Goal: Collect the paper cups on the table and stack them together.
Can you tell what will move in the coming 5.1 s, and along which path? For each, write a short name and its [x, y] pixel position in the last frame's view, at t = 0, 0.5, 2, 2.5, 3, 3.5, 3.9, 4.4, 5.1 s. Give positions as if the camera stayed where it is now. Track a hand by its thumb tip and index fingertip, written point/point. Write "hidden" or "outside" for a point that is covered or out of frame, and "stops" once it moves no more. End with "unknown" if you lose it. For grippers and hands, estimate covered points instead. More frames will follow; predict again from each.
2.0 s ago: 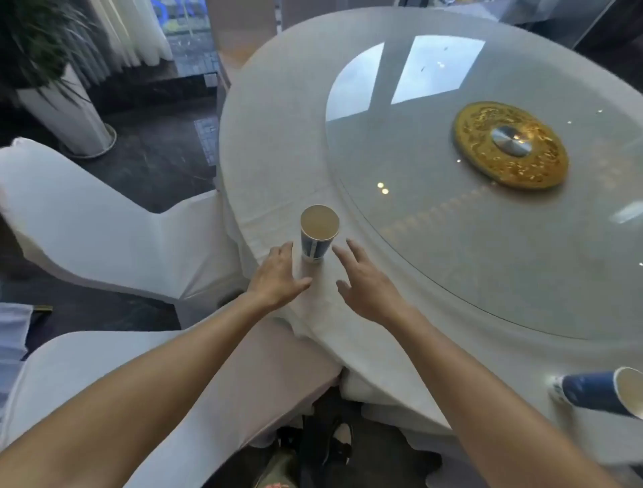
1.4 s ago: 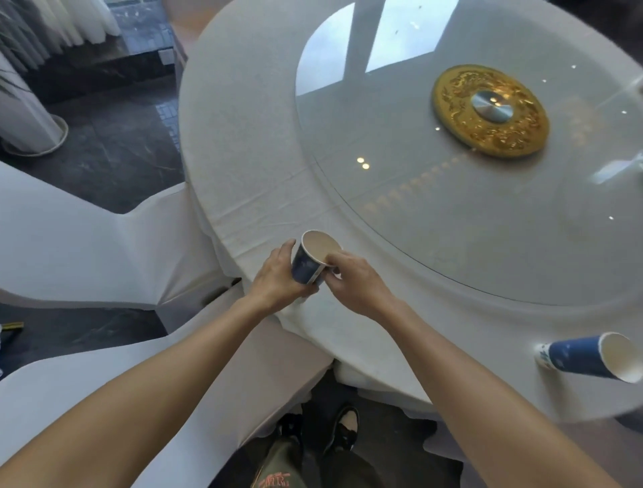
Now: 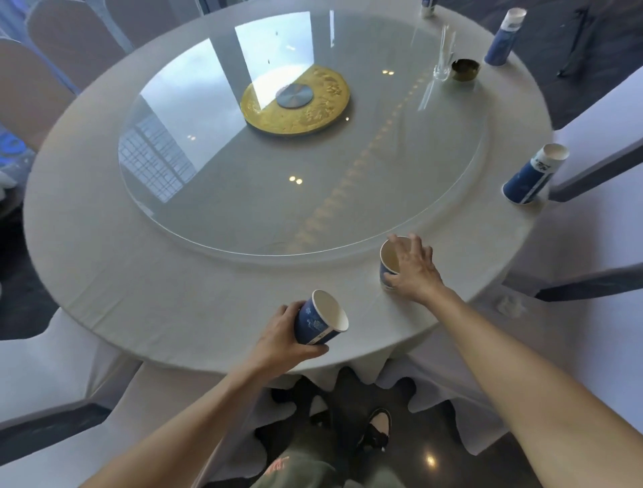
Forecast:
blue paper cup: [318, 319] [384, 291] [578, 341] [568, 331] [527, 315] [505, 320] [532, 309] [570, 253] [519, 243]
blue paper cup: [393, 262] [444, 247] [570, 334] [560, 327] [520, 315] [500, 323] [526, 311] [564, 252] [515, 241]
crumpled white tissue: [509, 306] [509, 306] [509, 306] [509, 306] [509, 306] [509, 306] [536, 297] hidden hidden
left hand: [325, 349]/[311, 306] [398, 313]/[383, 279] [572, 369]/[540, 331] [568, 359]/[535, 322] [536, 339]/[502, 314] [511, 341]/[485, 320] [537, 331]/[509, 307] [585, 279]/[548, 251] [524, 268]/[497, 239]
right hand: [385, 275]/[392, 236] [455, 243]/[480, 210] [577, 339]/[568, 331] [566, 322]/[554, 323] [539, 294]/[539, 282] [520, 337]/[501, 320] [534, 301]/[535, 299] [569, 241]/[560, 246] [536, 191]/[533, 142]

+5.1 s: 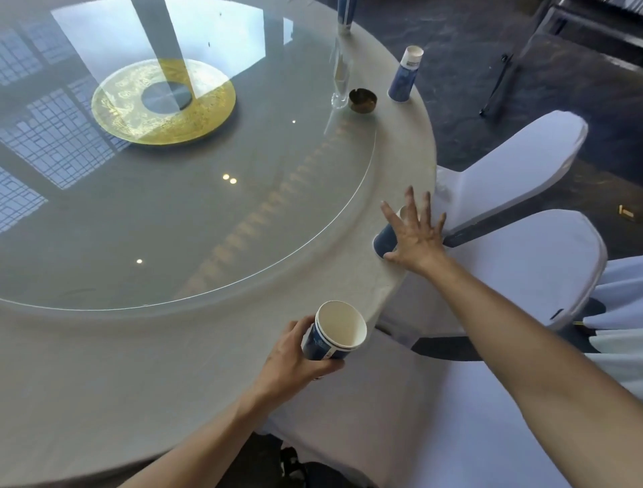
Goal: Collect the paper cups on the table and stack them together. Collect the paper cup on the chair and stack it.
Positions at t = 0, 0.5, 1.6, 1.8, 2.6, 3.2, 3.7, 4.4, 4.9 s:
blue paper cup: [331, 336] [325, 344] [518, 318] outside outside outside [605, 279] [463, 267] [427, 274]
blue paper cup: [341, 324] [336, 332] [501, 284] outside hidden hidden hidden hidden hidden
blue paper cup: [388, 238] [388, 246] [533, 360] [620, 431] outside [631, 348] [580, 287] hidden hidden
left hand: [339, 362]/[324, 318] [335, 372]/[322, 324] [549, 359]/[498, 295] outside/[641, 387] outside outside [630, 295]/[593, 268] [484, 267]/[449, 268] [444, 273]/[414, 278]
right hand: [385, 256]/[386, 203] [408, 257]/[403, 228] [553, 420]/[579, 391] outside outside outside/[642, 294] [623, 280]/[582, 252] [479, 254]/[451, 232] [429, 270]/[402, 261]

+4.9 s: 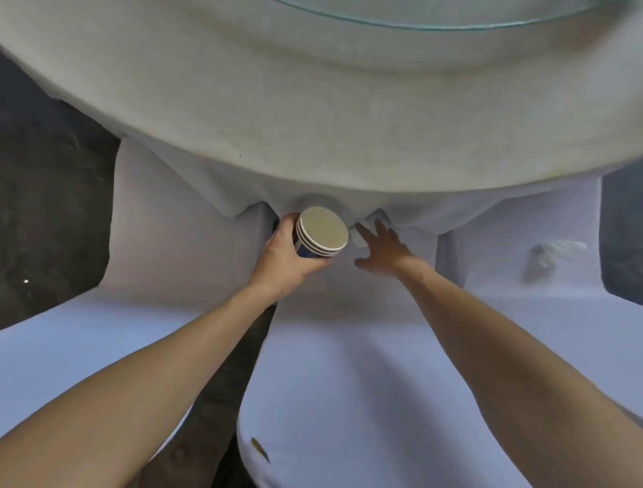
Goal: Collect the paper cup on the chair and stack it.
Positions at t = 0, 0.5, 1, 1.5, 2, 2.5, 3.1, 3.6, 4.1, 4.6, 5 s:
blue paper cup: [318, 234] [328, 256] [433, 258] [614, 280] outside outside [615, 219] [561, 236] outside outside outside
crumpled white tissue: [360, 234] [404, 231] [504, 224] [612, 257] outside outside [601, 219] [549, 236] outside hidden hidden
crumpled white tissue: [556, 252] [556, 252] [556, 252] [556, 252] [556, 252] [556, 252] [556, 252] [538, 280] outside outside outside
left hand: [331, 260]/[307, 219] [341, 281]/[320, 242] [442, 299]/[420, 236] outside/[595, 242] outside outside [632, 249]/[598, 205] [575, 263]/[548, 224] outside outside outside
right hand: [359, 261]/[358, 221] [374, 283]/[370, 274] [501, 216]/[511, 218] outside/[627, 246] outside outside [585, 247]/[592, 201] [548, 285]/[536, 280] outside outside outside

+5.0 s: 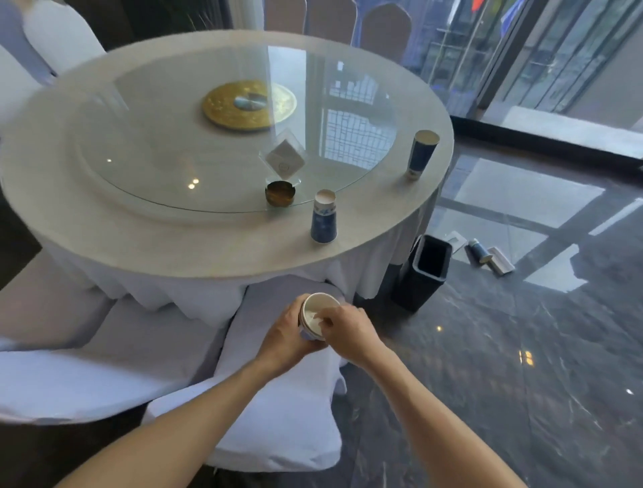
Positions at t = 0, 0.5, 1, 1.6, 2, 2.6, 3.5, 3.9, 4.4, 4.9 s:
blue paper cup: [316, 317] [366, 305] [320, 247] [298, 226] [329, 188] [454, 139] [435, 151] [408, 140] [412, 120] [457, 99]
blue paper cup: [323, 216] [323, 216] [323, 216] [329, 218] [367, 212] [458, 189] [440, 167] [414, 156] [419, 135] [463, 115]
blue paper cup: [421, 154] [421, 154] [421, 154] [421, 154] [421, 154] [421, 154] [421, 154] [421, 154] [435, 155] [466, 174]
crumpled white tissue: [314, 321] [318, 282] [322, 246] [301, 224] hidden hidden hidden hidden hidden hidden
left hand: [333, 340]/[318, 299] [381, 327]/[355, 287] [338, 256]/[311, 241] [317, 233]/[283, 222] [350, 187]/[315, 185] [477, 141]/[433, 138] [449, 160]/[423, 148] [424, 143]/[395, 140] [426, 123]/[400, 119] [473, 106]/[448, 98]
right hand: [328, 322]/[318, 321] [355, 312]/[364, 339] [331, 222]/[326, 189] [343, 217]/[324, 202] [386, 217]/[379, 203] [469, 206]/[467, 190] [459, 156]/[460, 135] [421, 142]/[433, 115] [433, 147]/[443, 132] [462, 159]/[477, 149]

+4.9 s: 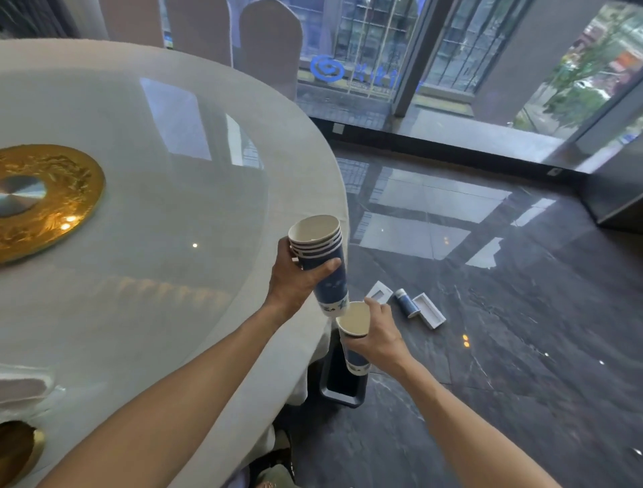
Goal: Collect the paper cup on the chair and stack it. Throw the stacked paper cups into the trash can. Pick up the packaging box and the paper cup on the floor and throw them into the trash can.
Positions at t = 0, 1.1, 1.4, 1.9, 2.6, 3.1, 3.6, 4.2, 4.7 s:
blue paper cup: [318, 247] [403, 317] [412, 324] [379, 352] [349, 365] hidden hidden hidden hidden
blue paper cup: [356, 335] [397, 342] [407, 348] hidden hidden hidden hidden hidden hidden
crumpled white tissue: hidden [404, 321] [412, 331] [379, 357] [349, 370] hidden hidden hidden hidden
left hand: [341, 265]/[306, 238] [392, 306]/[398, 300] [401, 315]/[408, 309] [368, 348]/[366, 344] [344, 365]/[342, 367] [373, 326]/[364, 320] [463, 292]/[439, 274] [479, 270]/[447, 256] [449, 269]/[421, 255]
right hand: [340, 337]/[365, 300] [392, 339]/[409, 306] [414, 349]/[413, 317] [389, 352]/[385, 346] [363, 368]/[362, 371] [392, 331]/[388, 333] [477, 292]/[483, 276] [495, 269]/[512, 255] [466, 271]/[478, 259]

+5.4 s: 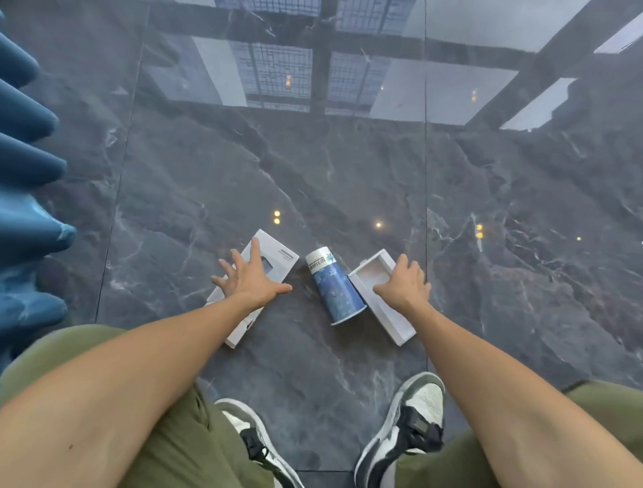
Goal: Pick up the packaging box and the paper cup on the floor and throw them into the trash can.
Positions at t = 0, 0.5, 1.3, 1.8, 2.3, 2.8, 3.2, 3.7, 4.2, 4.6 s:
blue paper cup: [335, 287] [335, 287] [316, 251] [299, 252] [300, 251] hidden hidden hidden hidden hidden
white printed packaging box: [256, 282] [277, 309] [323, 318] [315, 326] [323, 361] hidden hidden hidden hidden hidden
white open box tray: [384, 298] [365, 297] [353, 279] [342, 292] [365, 298] hidden hidden hidden hidden hidden
left hand: [292, 289]/[249, 238] [291, 291]/[251, 275] [303, 243]/[296, 256] [317, 263]/[309, 262] [320, 267]/[318, 264] unknown
right hand: [375, 290]/[401, 265] [378, 287]/[384, 287] [357, 271]/[371, 270] [341, 278]/[350, 279] [356, 286]/[360, 287] unknown

